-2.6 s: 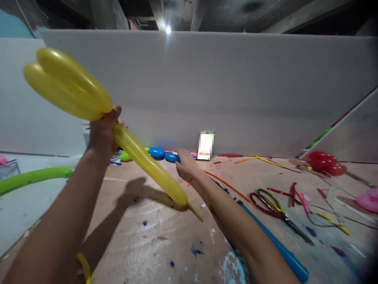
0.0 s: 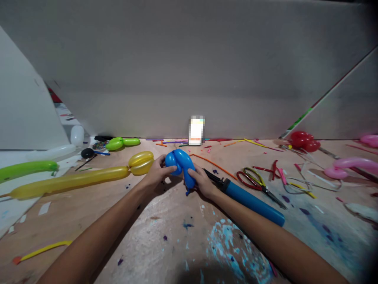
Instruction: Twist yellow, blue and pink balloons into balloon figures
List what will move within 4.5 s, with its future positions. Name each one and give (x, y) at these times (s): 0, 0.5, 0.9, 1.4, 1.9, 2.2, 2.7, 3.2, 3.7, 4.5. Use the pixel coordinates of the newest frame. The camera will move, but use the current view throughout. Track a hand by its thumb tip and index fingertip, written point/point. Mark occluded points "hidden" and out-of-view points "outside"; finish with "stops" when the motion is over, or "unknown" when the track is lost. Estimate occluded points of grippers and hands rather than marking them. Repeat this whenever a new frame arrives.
blue twisted balloon: (182, 163) (180, 164) (182, 161) (181, 161) (180, 155) (178, 148) (174, 154) (168, 162) (189, 149) (176, 159)
right hand: (188, 168)/(186, 170) (187, 170)/(187, 168) (194, 163)/(190, 173) (195, 161)/(190, 172) unknown

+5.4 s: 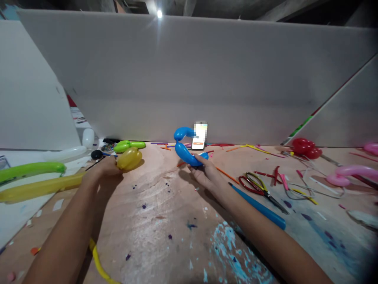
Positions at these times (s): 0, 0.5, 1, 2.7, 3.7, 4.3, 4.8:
yellow twisted balloon: (126, 183) (148, 192) (158, 193) (141, 208) (187, 162) (186, 159) (170, 182)
blue twisted balloon: (183, 151) (165, 157) (170, 168) (176, 183) (209, 188) (164, 160) (175, 157)
right hand: (194, 154)/(196, 155) (183, 163)/(185, 151) unknown

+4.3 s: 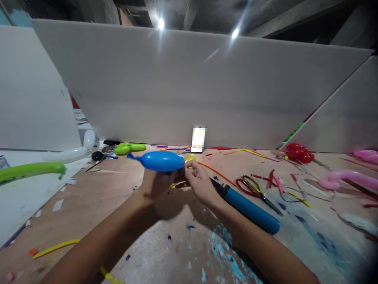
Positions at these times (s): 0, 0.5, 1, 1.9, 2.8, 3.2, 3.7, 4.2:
yellow twisted balloon: (188, 160) (172, 181) (172, 184) (175, 181) (176, 182) (175, 174) (160, 195) (149, 203)
blue twisted balloon: (165, 162) (176, 159) (185, 157) (186, 153) (177, 160) (180, 160) (178, 170) (183, 184)
left hand: (179, 167)/(172, 171) (178, 156)/(179, 159) (186, 172)/(178, 159) (183, 167)/(179, 164) (187, 175)/(184, 166) (186, 176)/(184, 169) (187, 180)/(182, 177) (185, 182)/(190, 183)
right hand: (181, 167)/(184, 170) (190, 168)/(187, 169) (193, 170)/(187, 171) (185, 171)/(184, 171) (186, 175)/(182, 175) (188, 172)/(183, 173) (190, 169)/(187, 173) (187, 173)/(188, 177)

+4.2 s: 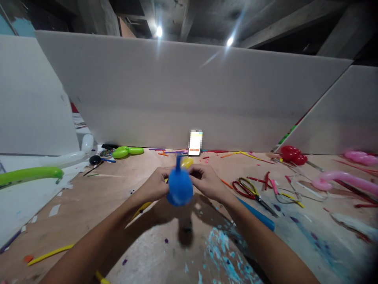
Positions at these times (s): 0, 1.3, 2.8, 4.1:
yellow twisted balloon: (146, 206) (163, 193) (191, 162) (186, 162)
blue twisted balloon: (180, 186) (175, 167) (173, 176) (170, 166)
left hand: (181, 184)/(186, 185) (183, 174)/(181, 169) unknown

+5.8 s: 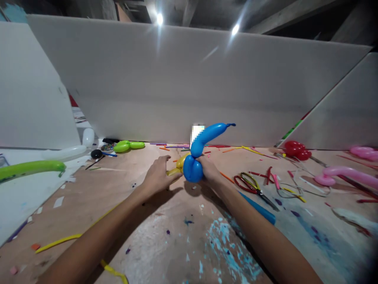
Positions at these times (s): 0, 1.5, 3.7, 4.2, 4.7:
yellow twisted balloon: (175, 170) (181, 171) hidden (167, 168) (168, 171)
blue twisted balloon: (197, 151) (175, 163) hidden (165, 142) (164, 151)
left hand: (181, 175)/(171, 158) (185, 167)/(181, 163) unknown
right hand: (195, 158)/(192, 158) (187, 166)/(184, 167) (191, 141)/(203, 137) (192, 137)/(186, 134) (199, 147)/(190, 153)

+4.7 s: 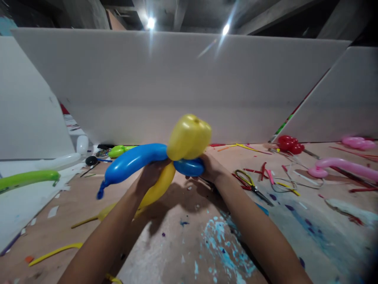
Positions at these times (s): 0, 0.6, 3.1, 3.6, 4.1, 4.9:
yellow twisted balloon: (160, 174) (161, 178) hidden (159, 183) (162, 180) (147, 176)
blue twisted balloon: (155, 155) (166, 154) (197, 153) (173, 167) (199, 154) (167, 165)
right hand: (189, 148)/(181, 154) (204, 141)/(200, 138) (187, 151)/(185, 151) (172, 177)/(180, 167) (188, 159)/(188, 152) (167, 179)/(173, 166)

